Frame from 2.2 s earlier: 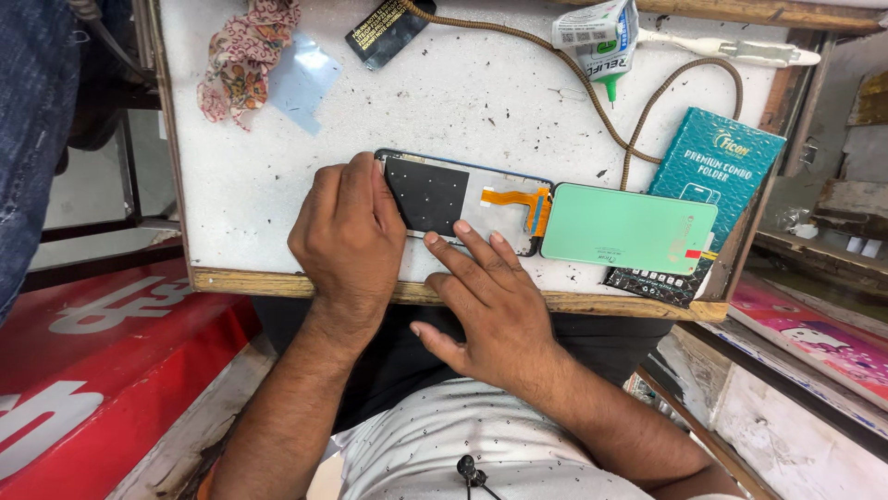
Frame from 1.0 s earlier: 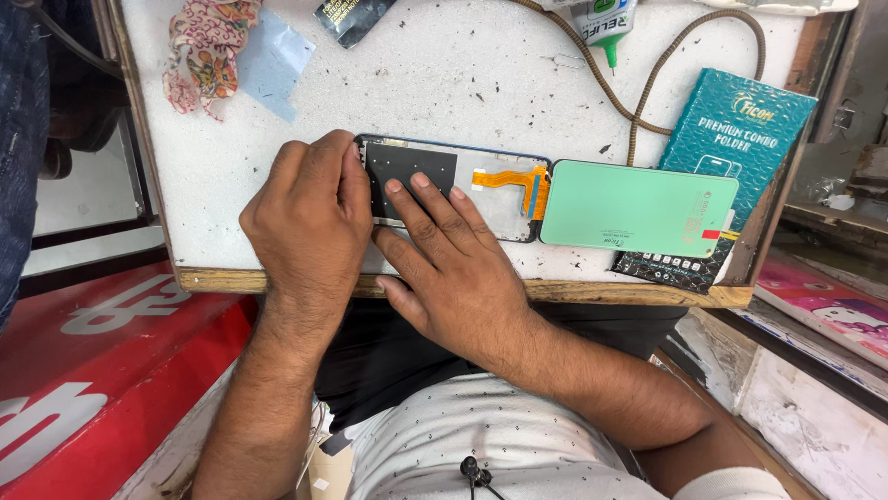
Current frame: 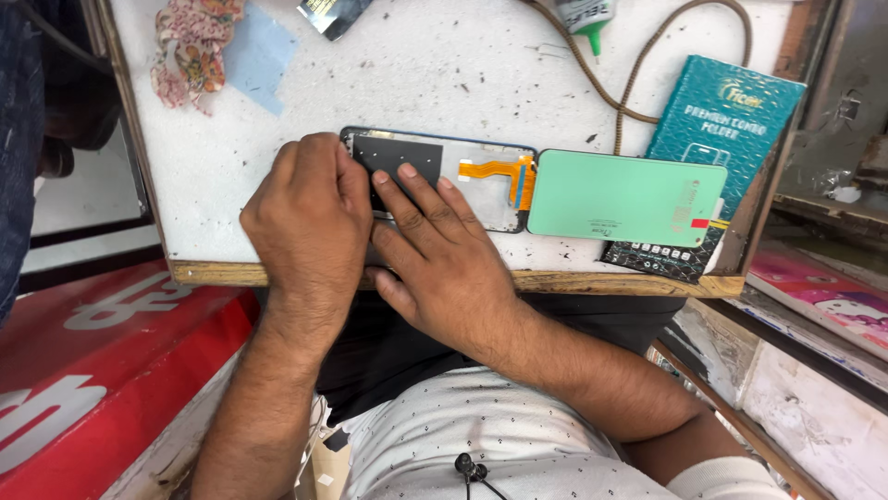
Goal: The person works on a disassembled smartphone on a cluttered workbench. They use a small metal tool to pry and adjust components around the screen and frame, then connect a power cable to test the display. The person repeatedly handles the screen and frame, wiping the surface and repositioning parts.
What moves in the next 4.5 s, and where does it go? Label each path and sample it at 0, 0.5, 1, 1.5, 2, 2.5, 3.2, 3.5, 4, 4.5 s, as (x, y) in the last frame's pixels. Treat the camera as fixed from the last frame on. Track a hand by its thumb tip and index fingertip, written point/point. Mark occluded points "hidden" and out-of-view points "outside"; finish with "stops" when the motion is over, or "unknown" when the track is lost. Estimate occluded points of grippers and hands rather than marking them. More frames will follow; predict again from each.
replacement phone screen with green backing: (626, 199) (626, 199) (626, 199) (626, 199) (626, 199) (626, 199) (623, 203) (626, 206) (628, 242) (620, 221)
small metal blade tool: hidden hidden hidden (327, 130) (450, 262) (363, 222) (259, 175) hidden hidden hidden
left hand: (340, 145)/(336, 151) (339, 142)/(335, 139) (337, 143)/(330, 129) (322, 143)/(320, 127) (435, 277)/(435, 247) (474, 319)/(467, 304) (256, 181)/(252, 169) (408, 281)/(434, 267) (647, 293)/(666, 255) (606, 250)/(631, 209)
right hand: (375, 280)/(375, 227) (372, 279)/(378, 226) (374, 283)/(375, 227) (370, 283)/(371, 231) (455, 284)/(474, 255) (479, 314)/(496, 302) (648, 268)/(696, 185) (648, 256)/(675, 185) (662, 290)/(711, 206) (644, 303)/(697, 136)

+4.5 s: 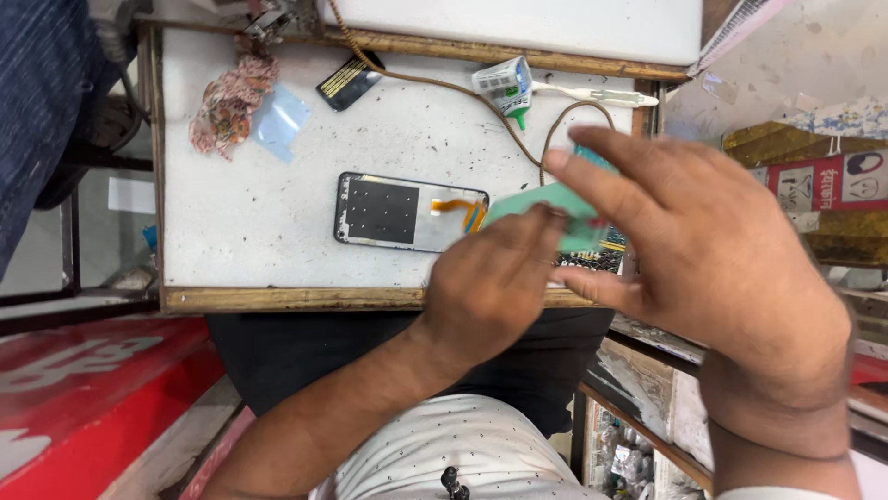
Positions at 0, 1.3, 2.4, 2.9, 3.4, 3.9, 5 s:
replacement phone screen with green backing: (544, 215) (300, 186) stops
left hand: (539, 246)/(550, 212) (451, 312)/(469, 296) (480, 210)/(476, 200) (476, 207)/(480, 191) (481, 216)/(486, 199) (475, 215)/(477, 203) (480, 254)/(475, 238)
right hand: (569, 275)/(575, 151) (474, 313)/(469, 295) (475, 271)/(494, 217) (475, 269)/(495, 217) (473, 268)/(492, 218) (469, 267)/(491, 218) (482, 271)/(497, 230)

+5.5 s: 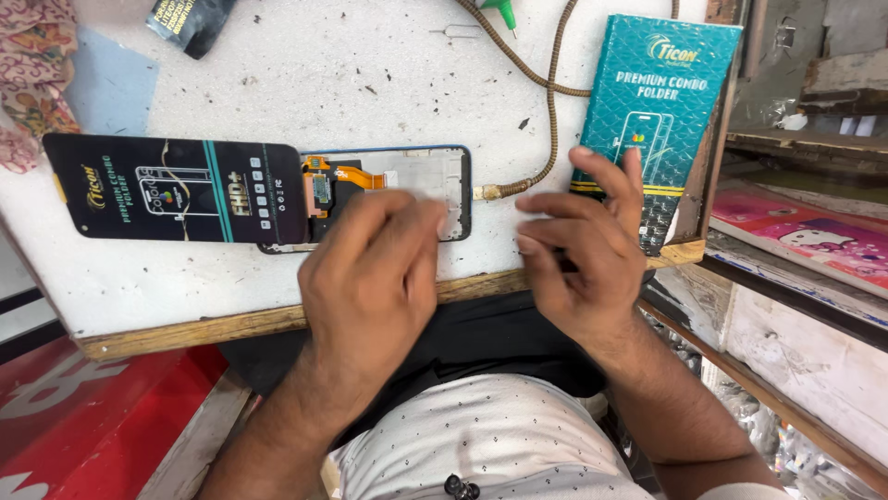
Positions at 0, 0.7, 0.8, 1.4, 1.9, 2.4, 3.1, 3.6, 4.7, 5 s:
left hand: (433, 221)/(435, 205) (461, 171)/(457, 145) (462, 168)/(459, 148) (459, 223)/(466, 197) (460, 178)/(462, 156) (469, 240)/(467, 219) (443, 234)/(447, 216) (458, 269)/(464, 249) (463, 270)/(473, 254) (451, 268)/(462, 248)
right hand: (520, 226)/(528, 231) (463, 249)/(490, 175) (464, 248)/(491, 176) (463, 247)/(489, 178) (463, 248)/(486, 177) (465, 243)/(485, 177) (493, 243)/(490, 229) (496, 243)/(488, 227) (486, 244)/(492, 240) (498, 240)/(494, 224)

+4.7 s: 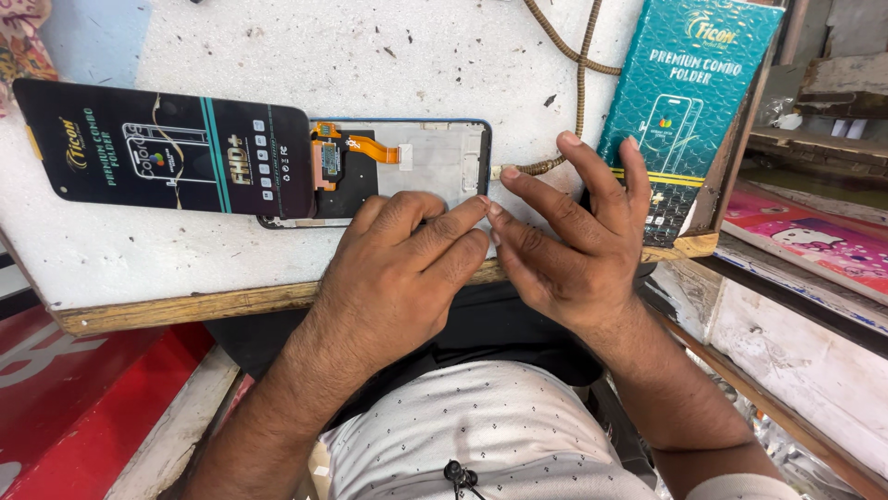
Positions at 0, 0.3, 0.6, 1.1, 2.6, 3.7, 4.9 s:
left hand: (466, 253)/(477, 237) (454, 252)/(467, 231) (459, 258)/(471, 238) (456, 254)/(465, 236) (454, 250)/(458, 238) (464, 285)/(469, 277) (458, 213)/(467, 178)
right hand: (489, 227)/(496, 223) (502, 223)/(499, 206) (500, 233)/(495, 214) (502, 230)/(493, 211) (513, 237)/(493, 215) (524, 276)/(521, 272) (469, 229)/(489, 149)

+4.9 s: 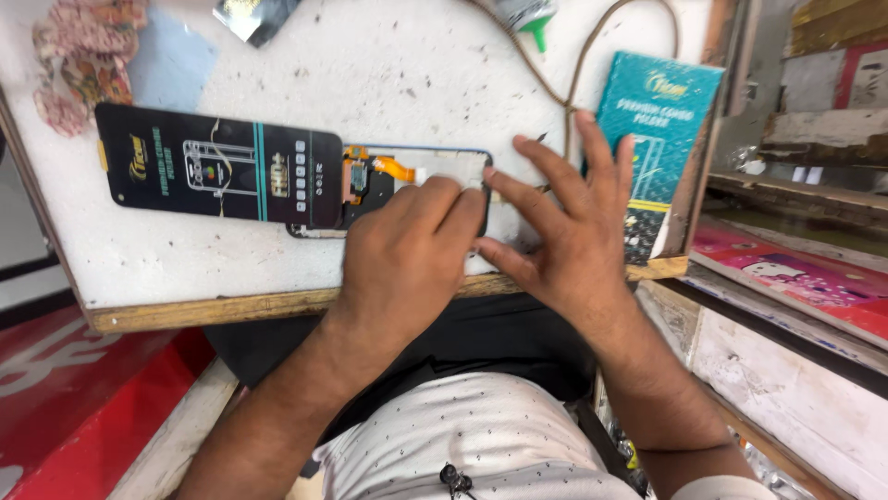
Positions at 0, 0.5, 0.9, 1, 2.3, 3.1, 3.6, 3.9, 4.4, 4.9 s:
left hand: (463, 232)/(472, 201) (445, 245)/(444, 231) (452, 250)/(452, 243) (453, 251)/(452, 243) (292, 294)/(293, 270) (350, 286)/(346, 274) (344, 283)/(346, 268) (295, 275)/(304, 246) (329, 254)/(346, 229) (331, 247)/(347, 225)
right hand: (471, 249)/(489, 178) (473, 251)/(490, 184) (537, 216)/(544, 204) (596, 177)/(594, 173) (498, 242)/(495, 202) (486, 246)/(491, 239) (509, 244)/(500, 246) (526, 253)/(529, 247) (465, 254)/(491, 170) (463, 251)/(488, 172)

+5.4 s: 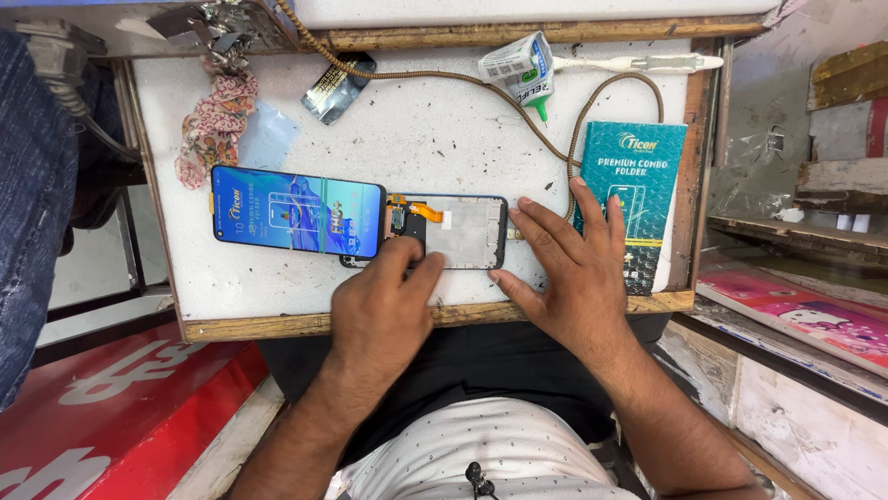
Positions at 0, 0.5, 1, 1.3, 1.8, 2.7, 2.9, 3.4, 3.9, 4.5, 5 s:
open smartphone frame: (427, 231) (423, 233) (421, 227) (421, 227) (421, 227) (417, 230) (408, 233) (429, 226) (434, 227) (400, 244) (400, 244)
replacement phone screen with green backing: (298, 212) (298, 212) (298, 212) (298, 212) (321, 201) (322, 232) (388, 236) (423, 227) (433, 227) (400, 244) (400, 244)
left hand: (418, 282)/(435, 255) (466, 280)/(472, 259) (285, 235)/(272, 225) (202, 65)/(166, 55) (277, 169)/(252, 128) (325, 277)/(350, 209) (391, 279)/(418, 218) (424, 268)/(453, 219) (422, 252)/(459, 220) (414, 288)/(383, 233) (357, 281)/(332, 282)
right hand: (491, 280)/(513, 215) (492, 280)/(514, 216) (521, 259)/(526, 244) (535, 246)/(545, 251) (540, 235)/(549, 230) (545, 239)/(545, 245) (545, 241)/(542, 234) (524, 247)/(522, 230) (506, 266)/(509, 236) (527, 256)/(529, 255) (527, 264)/(530, 258)

